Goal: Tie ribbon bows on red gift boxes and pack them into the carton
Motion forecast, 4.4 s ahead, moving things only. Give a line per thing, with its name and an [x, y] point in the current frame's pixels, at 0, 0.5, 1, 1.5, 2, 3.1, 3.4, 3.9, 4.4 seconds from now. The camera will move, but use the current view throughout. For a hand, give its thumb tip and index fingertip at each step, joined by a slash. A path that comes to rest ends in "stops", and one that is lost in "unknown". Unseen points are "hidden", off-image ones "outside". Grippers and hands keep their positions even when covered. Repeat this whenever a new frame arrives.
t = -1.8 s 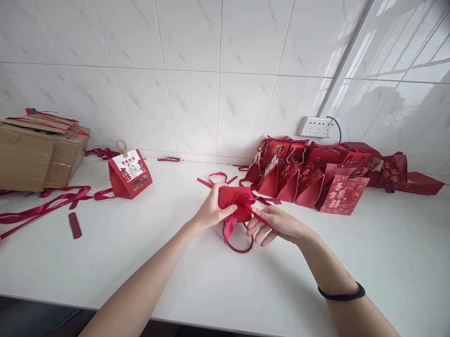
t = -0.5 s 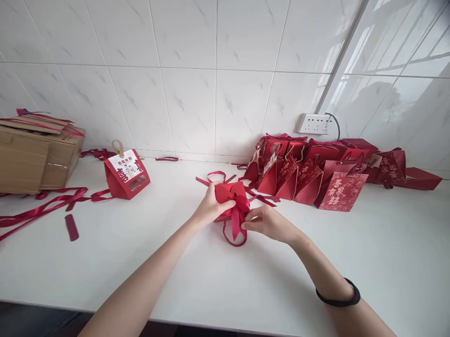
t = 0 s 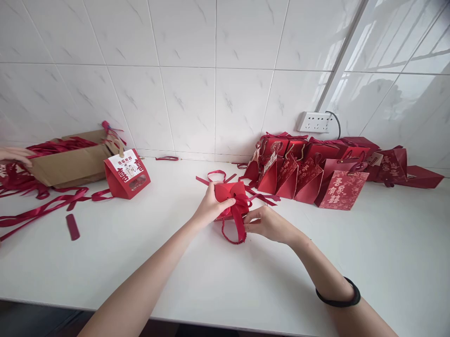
red gift box with red cord handle: [231, 200] [231, 200] [231, 200] [234, 201] [235, 202] [236, 201] [235, 200] [240, 197] [235, 197]
left hand: [236, 198]/[225, 185] [237, 199]/[224, 186] [237, 198]/[224, 186] [239, 198]/[226, 188] [238, 199]/[228, 189] [239, 204]/[229, 186] [229, 205]/[226, 184] [227, 197]/[222, 200] [220, 188]/[221, 186]
right hand: [244, 228]/[244, 236] [239, 222]/[247, 238] [239, 215]/[254, 234] [222, 224]/[233, 239] [226, 231]/[237, 244] [246, 199]/[253, 216] [246, 200]/[253, 217] [251, 195]/[255, 211] [249, 196]/[253, 203]

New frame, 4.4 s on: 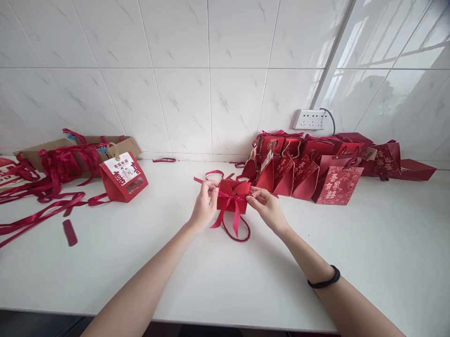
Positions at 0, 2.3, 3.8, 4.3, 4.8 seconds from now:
left hand: [217, 188]/[218, 186] [230, 197]/[223, 177] [229, 195]/[217, 187] [227, 191]/[222, 186] [222, 190]/[215, 198]
right hand: [246, 195]/[251, 202] [245, 199]/[245, 209] [237, 219]/[243, 225] [244, 197]/[253, 206] [246, 195]/[253, 204]

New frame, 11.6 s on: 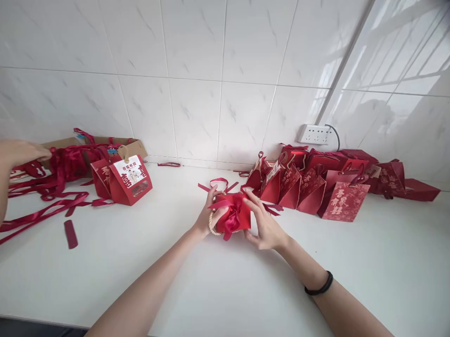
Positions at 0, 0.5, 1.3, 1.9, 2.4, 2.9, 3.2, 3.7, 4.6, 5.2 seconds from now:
red gift box with gold cord handle: [232, 213] [245, 204] [241, 211] [242, 211] [239, 213] [235, 208] [234, 207] [231, 208] [232, 209] [235, 206]
left hand: [226, 203]/[218, 186] [242, 227]/[235, 200] [228, 203]/[220, 213] [226, 202]/[224, 213] [242, 215]/[231, 192] [237, 212]/[225, 194] [235, 211]/[222, 192] [236, 209]/[223, 193] [235, 208]/[220, 195] [233, 208]/[218, 189]
right hand: [245, 229]/[242, 199] [260, 195]/[252, 194] [248, 214]/[255, 204] [256, 198]/[256, 208] [255, 198]/[253, 207] [247, 210]/[252, 212] [246, 211]/[254, 219] [242, 234]/[245, 247] [243, 229]/[256, 240] [251, 204]/[255, 209]

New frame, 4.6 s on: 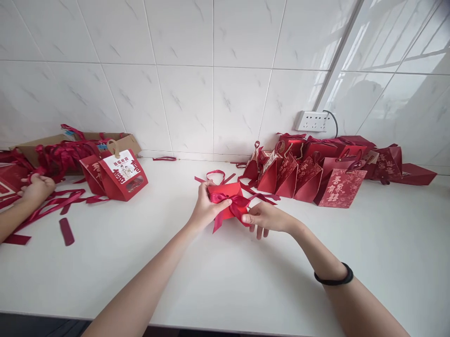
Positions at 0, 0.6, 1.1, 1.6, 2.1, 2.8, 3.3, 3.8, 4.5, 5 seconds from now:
red gift box with gold cord handle: [227, 200] [230, 197] [230, 194] [232, 196] [231, 195] [233, 197] [232, 197] [232, 197] [236, 198] [230, 207]
left hand: [230, 199]/[215, 186] [228, 199]/[213, 181] [218, 189]/[216, 194] [218, 193]/[216, 199] [223, 193]/[221, 195] [222, 190]/[216, 200] [220, 189]/[217, 198] [223, 190]/[215, 200] [229, 197]/[225, 197] [220, 193]/[220, 191]
right hand: [238, 219]/[252, 229] [245, 195]/[250, 199] [246, 195]/[251, 200] [248, 193]/[251, 199] [248, 191]/[253, 199] [251, 187]/[255, 197] [250, 188]/[254, 198] [242, 195]/[242, 198] [238, 222]/[245, 178] [237, 220]/[238, 187]

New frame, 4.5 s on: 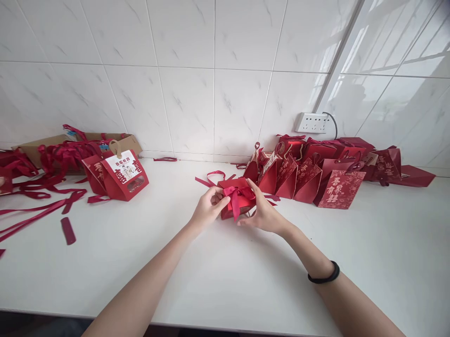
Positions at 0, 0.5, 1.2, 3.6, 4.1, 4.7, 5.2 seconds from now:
red gift box with gold cord handle: [236, 198] [230, 208] [243, 192] hidden outside hidden hidden
left hand: [230, 198]/[226, 198] [221, 193]/[221, 191] [234, 210]/[242, 218] unknown
right hand: [238, 222]/[245, 179] [237, 220]/[238, 188] [243, 207]/[258, 178] unknown

